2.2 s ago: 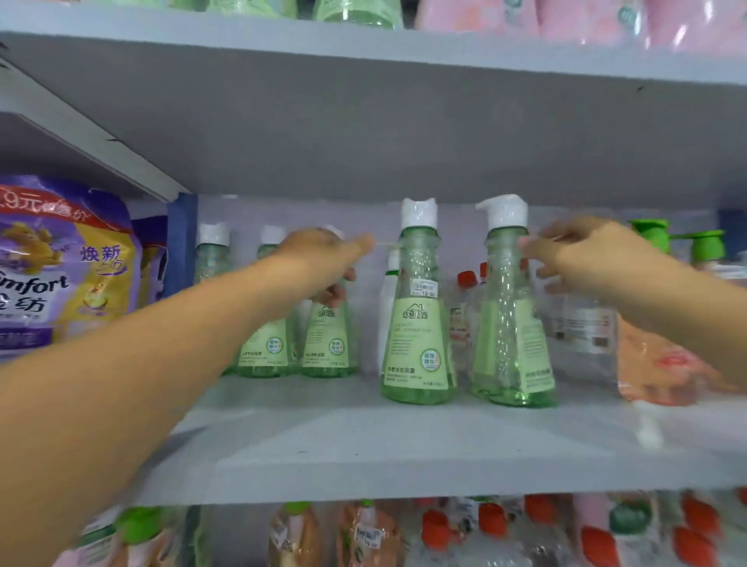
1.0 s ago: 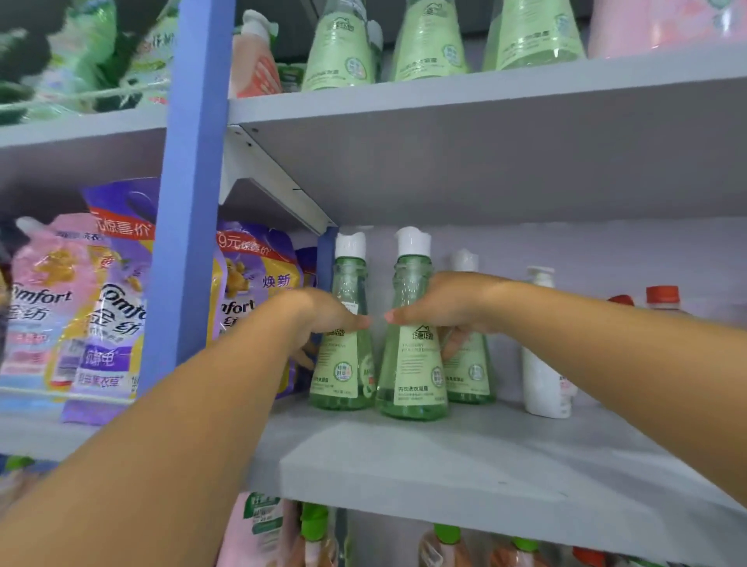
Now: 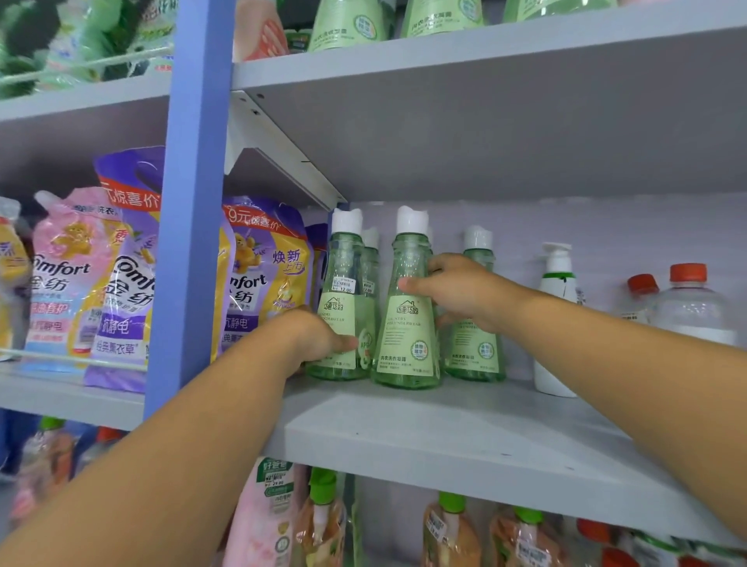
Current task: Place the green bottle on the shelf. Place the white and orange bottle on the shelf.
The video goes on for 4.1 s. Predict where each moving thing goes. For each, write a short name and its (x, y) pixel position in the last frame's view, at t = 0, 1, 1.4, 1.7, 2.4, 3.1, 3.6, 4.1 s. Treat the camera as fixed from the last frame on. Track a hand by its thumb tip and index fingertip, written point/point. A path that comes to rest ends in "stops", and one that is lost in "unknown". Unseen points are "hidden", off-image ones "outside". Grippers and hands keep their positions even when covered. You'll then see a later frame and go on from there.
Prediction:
green bottle with white cap: (409, 313) (407, 313) (408, 312) (437, 294) stops
white and pink pump bottle: (558, 327) (558, 327) (558, 327) (558, 327) (531, 336) (511, 335) (607, 357) outside
white and pink pump bottle: hidden hidden hidden hidden (572, 332) (592, 339) outside outside
left hand: (364, 338)/(316, 323) (363, 337)/(326, 327) (368, 329)/(328, 324) (401, 241)/(399, 243) (565, 308)/(538, 295) (555, 315)/(508, 292) (655, 339)/(593, 288) outside
right hand: (398, 280)/(406, 278) (398, 280)/(408, 282) (397, 281)/(401, 279) (464, 240)/(472, 252) (572, 280)/(579, 273) (553, 314)/(598, 290) outside outside

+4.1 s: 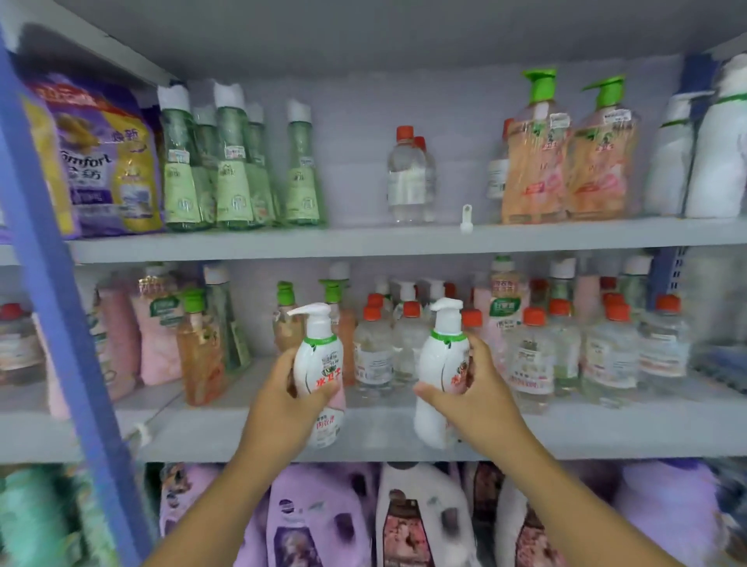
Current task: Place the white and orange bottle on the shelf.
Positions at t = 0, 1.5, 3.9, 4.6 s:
white and pink pump bottle: (319, 383) (331, 358) stops
white and pink pump bottle: (442, 383) (430, 370) stops
orange bottle with green pump: (201, 354) (201, 354) (241, 365) (242, 366)
orange bottle with green pump: (338, 321) (338, 321) (325, 333) (296, 348)
left hand: (337, 386)/(322, 350) (210, 338)/(178, 330) (225, 372)/(226, 344) (234, 384)/(227, 344)
right hand: (416, 387)/(448, 339) (394, 390)/(391, 382) (317, 295)/(328, 293) (280, 302)/(287, 299)

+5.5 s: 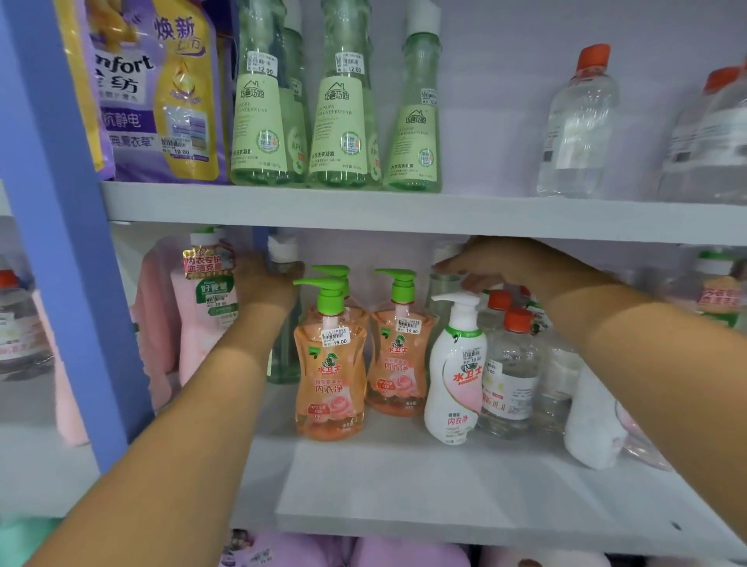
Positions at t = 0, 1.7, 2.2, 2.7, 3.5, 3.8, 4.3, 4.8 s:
green bottle with white cap: (284, 321) hidden hidden hidden (425, 118) (423, 122) (422, 119) (419, 114)
green bottle with white cap: (445, 286) hidden hidden hidden (554, 93) (539, 93) (537, 93) (526, 87)

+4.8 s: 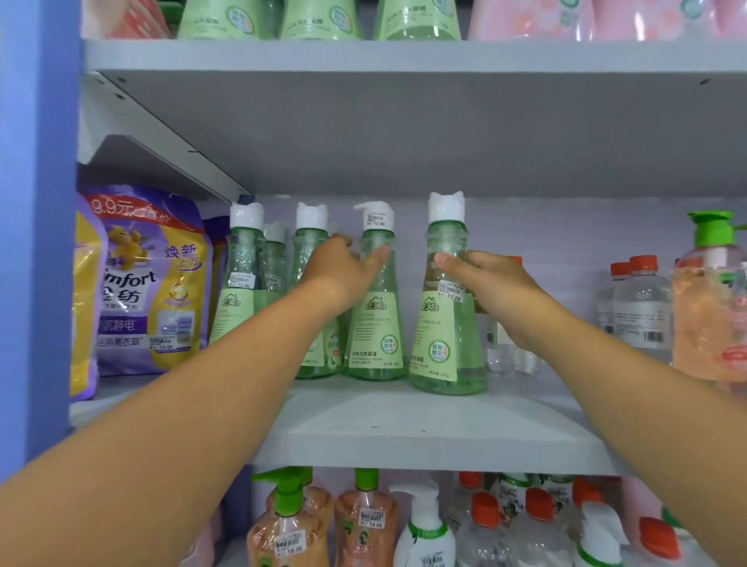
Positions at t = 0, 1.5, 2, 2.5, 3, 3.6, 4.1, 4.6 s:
green bottle with white cap: (447, 311) (205, 303) (211, 304) stops
orange bottle with green pump: (712, 310) (712, 310) (712, 310) (712, 310) (712, 310) (733, 323) outside outside
left hand: (390, 243)/(357, 235) (231, 336)/(192, 314) (239, 330)/(192, 309) (240, 327)/(192, 300) (424, 260)/(362, 237) outside/(658, 287) outside outside
right hand: (435, 253)/(432, 265) (361, 333)/(383, 312) (359, 332)/(383, 314) (357, 334)/(381, 317) (481, 257)/(503, 250) outside outside outside

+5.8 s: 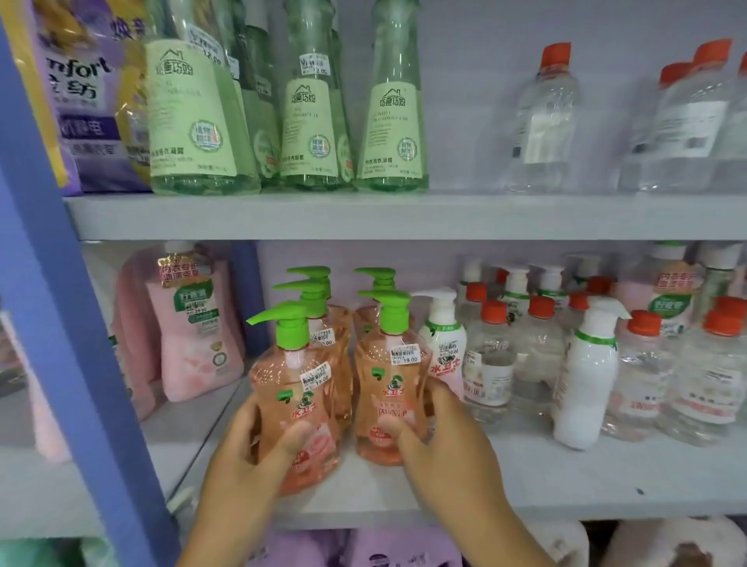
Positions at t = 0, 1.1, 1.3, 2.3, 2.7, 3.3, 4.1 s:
white and pink pump bottle: (442, 351) (442, 351) (432, 357) (503, 390) stops
orange bottle with green pump: (295, 412) (297, 410) (296, 409) (307, 403) (309, 396) (313, 381) (316, 364)
orange bottle with green pump: (391, 392) (381, 365) stops
left hand: (319, 427)/(297, 395) (327, 449)/(291, 401) (310, 454)/(292, 406) (327, 436)/(296, 393) (316, 429)/(300, 390) (323, 410)/(303, 377) (321, 389)/(315, 359)
right hand: (378, 417)/(403, 383) (445, 288)/(460, 269) (422, 302)/(432, 286) (399, 348)/(408, 316) (360, 376)/(387, 339) (369, 376)/(390, 342) (367, 368)/(390, 336)

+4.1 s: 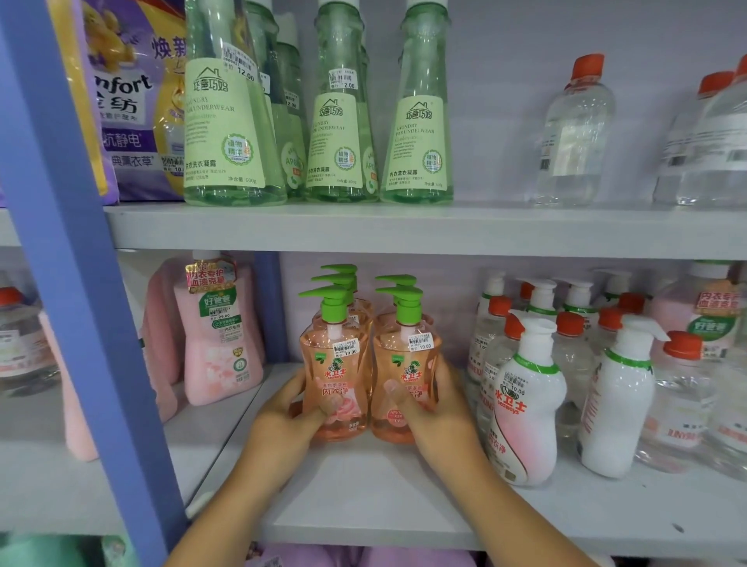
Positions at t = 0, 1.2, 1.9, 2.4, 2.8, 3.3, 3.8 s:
white and pink pump bottle: (524, 412) (524, 412) (524, 412) (524, 412) (520, 412) (522, 421) (489, 407)
white and pink pump bottle: (616, 407) (616, 407) (616, 407) (616, 407) (627, 406) (746, 443) (736, 447)
left hand: (339, 400)/(334, 369) (331, 342)/(340, 334) (345, 381)/(324, 352) (547, 454)/(493, 400) (568, 443)/(513, 413) (575, 467)/(520, 433) (552, 449)/(488, 433)
right hand: (386, 381)/(410, 348) (389, 362)/(406, 338) (395, 390)/(423, 350) (660, 419)/(679, 399) (601, 426)/(621, 381) (677, 458)/(700, 418) (642, 460)/(657, 425)

